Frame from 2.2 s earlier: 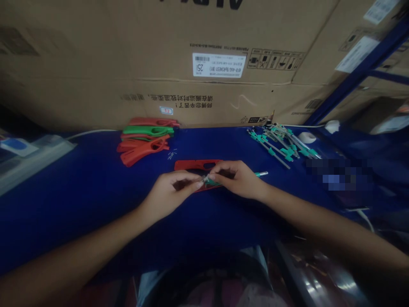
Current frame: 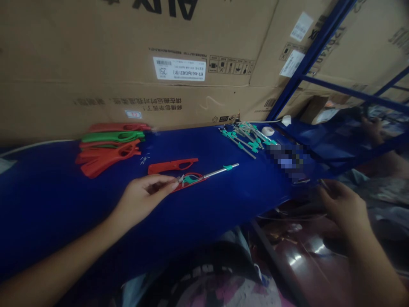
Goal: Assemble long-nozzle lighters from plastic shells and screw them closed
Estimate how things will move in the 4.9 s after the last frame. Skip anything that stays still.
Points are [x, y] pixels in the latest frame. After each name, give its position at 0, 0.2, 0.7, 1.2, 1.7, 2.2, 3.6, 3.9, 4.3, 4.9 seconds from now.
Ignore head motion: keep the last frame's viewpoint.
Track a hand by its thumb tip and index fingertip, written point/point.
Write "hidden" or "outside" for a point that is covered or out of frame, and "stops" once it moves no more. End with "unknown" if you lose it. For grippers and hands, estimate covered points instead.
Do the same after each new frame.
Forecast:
red lighter body with metal nozzle: [188, 181] [187, 180] [188, 181] [187, 180] [187, 180] [188, 180] [182, 182] stops
white charging cable: [321, 183] [290, 222] hidden hidden hidden hidden hidden hidden hidden hidden
left hand: [178, 185]/[176, 181] [179, 185]/[177, 181] [178, 185]/[176, 181] [178, 186]/[176, 182] [179, 186]/[176, 182] [179, 185]/[176, 182] [175, 185]/[178, 181] [176, 186]/[181, 182] [174, 185]/[178, 180] [170, 189]/[175, 183]
right hand: [314, 186]/[316, 181] [300, 180]/[311, 169] [238, 167]/[237, 158] [266, 166]/[280, 159] [262, 167]/[270, 159] [227, 176]/[223, 164] [184, 179]/[183, 181] [183, 181]/[183, 184] [185, 180]/[183, 180] [188, 187]/[175, 181]

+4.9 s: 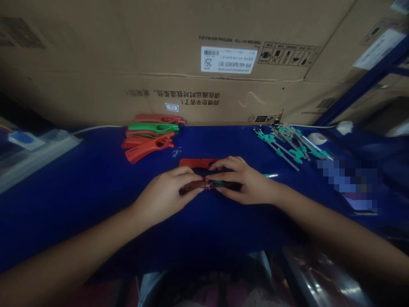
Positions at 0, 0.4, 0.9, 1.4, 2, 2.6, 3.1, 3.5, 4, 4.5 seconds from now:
left hand: [200, 188]/[205, 182] [199, 187]/[203, 184] [196, 186]/[201, 185] [195, 185]/[196, 186] [196, 189]/[194, 186] [197, 186]/[196, 183] [199, 184]/[198, 183] [198, 184]/[196, 185] [197, 187]/[199, 180] [202, 186]/[202, 184]
right hand: [219, 189]/[206, 180] [224, 196]/[207, 186] [223, 200]/[207, 187] [222, 185]/[214, 176] [222, 188]/[212, 177] [223, 187]/[212, 177] [225, 196]/[208, 182] [222, 196]/[208, 180] [222, 189]/[207, 178] [223, 192]/[208, 187]

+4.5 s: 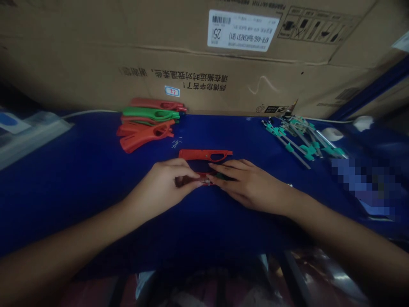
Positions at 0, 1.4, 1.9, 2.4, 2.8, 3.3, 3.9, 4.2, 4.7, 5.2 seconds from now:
red lighter body with metal nozzle: [206, 180] [206, 181] [210, 180] [217, 179] [218, 179] [219, 183] [216, 181] [213, 180] [211, 172] [213, 166]
red plastic shell half: [205, 155] [205, 155] [205, 155] [220, 153] [217, 159] [218, 173] [215, 176] [211, 175] [211, 169] [212, 162]
left hand: [203, 182]/[202, 179] [204, 184]/[199, 184] [201, 184]/[203, 182] [201, 182]/[203, 177] [195, 167]/[206, 152] [202, 183]/[206, 168] [199, 185]/[203, 175] [196, 186]/[201, 174] [197, 178]/[196, 168] [193, 170]/[192, 164]
right hand: [225, 189]/[209, 182] [227, 193]/[210, 182] [233, 170]/[218, 161] [235, 161]/[235, 161] [238, 156]/[239, 156] [236, 178]/[225, 164] [233, 185]/[222, 171] [229, 182]/[222, 168] [226, 175]/[223, 169] [232, 168]/[230, 163]

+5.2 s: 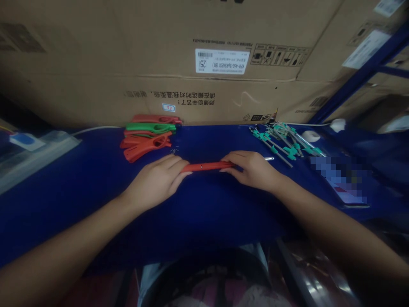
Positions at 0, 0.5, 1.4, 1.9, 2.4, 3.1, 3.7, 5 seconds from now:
red lighter body with metal nozzle: [206, 168] [206, 165] [205, 177] [203, 178] [200, 175] [201, 175] [203, 177] [204, 178]
red plastic shell half: [206, 165] [206, 162] [204, 173] [202, 174] [214, 155] stops
left hand: [189, 172]/[189, 168] [187, 171]/[188, 164] [194, 181]/[194, 173] [194, 181]/[193, 174] [194, 182]/[191, 176] [195, 182]/[193, 173] [195, 184]/[195, 174] [197, 185]/[196, 175]
right hand: [223, 170]/[222, 165] [227, 166]/[226, 161] [222, 179]/[219, 177] [221, 173]/[219, 174] [234, 158]/[230, 158] [230, 172]/[229, 177] [232, 176]/[231, 181] [223, 178]/[231, 181]

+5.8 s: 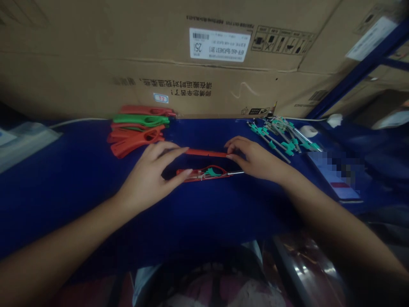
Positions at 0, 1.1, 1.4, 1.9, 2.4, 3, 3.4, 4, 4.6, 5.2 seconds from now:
red lighter body with metal nozzle: [203, 175] [200, 178] [200, 177] [201, 177] [200, 170] [201, 170] [197, 176] [195, 176] [192, 155] [194, 165]
red plastic shell half: [206, 153] [200, 173] [200, 173] [201, 173] [201, 167] [201, 168] [198, 174] [195, 173] [192, 154] [194, 163]
left hand: [190, 171]/[189, 152] [190, 181]/[197, 168] [190, 181]/[196, 167] [186, 182]/[193, 169] [190, 176]/[191, 172] [188, 178]/[192, 162] [195, 185]/[194, 172] [193, 182]/[189, 175] [180, 169]/[179, 163] [187, 175]/[178, 184]
right hand: [229, 156]/[229, 158] [219, 179]/[210, 169] [218, 179]/[210, 169] [218, 178]/[208, 168] [217, 172]/[213, 165] [218, 170]/[218, 167] [210, 183]/[201, 170] [201, 180]/[195, 172] [242, 142]/[236, 138] [220, 161]/[213, 158]

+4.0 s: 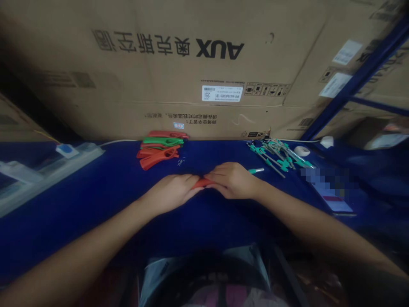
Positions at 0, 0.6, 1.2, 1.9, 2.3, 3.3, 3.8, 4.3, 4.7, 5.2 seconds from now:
red lighter body with metal nozzle: [203, 183] [201, 167] [203, 175] [206, 181] [205, 181] [210, 179] [214, 182] [212, 185] [224, 189] [221, 186]
red plastic shell half: [203, 182] [201, 167] [203, 173] [206, 180] [205, 180] [210, 179] [214, 181] [213, 184] [224, 188] [222, 185]
black and yellow screwdriver: hidden [324, 178] hidden hidden hidden hidden [231, 145] [198, 152] [215, 148] [212, 157]
left hand: [202, 188]/[198, 184] [192, 178]/[191, 174] [197, 182]/[190, 190] [197, 186]/[201, 178] [195, 185]/[198, 179] [198, 185]/[200, 177] [199, 189]/[205, 180] [200, 193]/[208, 185] [208, 198]/[216, 186] [207, 191]/[207, 185]
right hand: [208, 186]/[203, 181] [240, 158]/[235, 155] [222, 172]/[217, 170] [226, 182]/[228, 179] [225, 180]/[227, 179] unknown

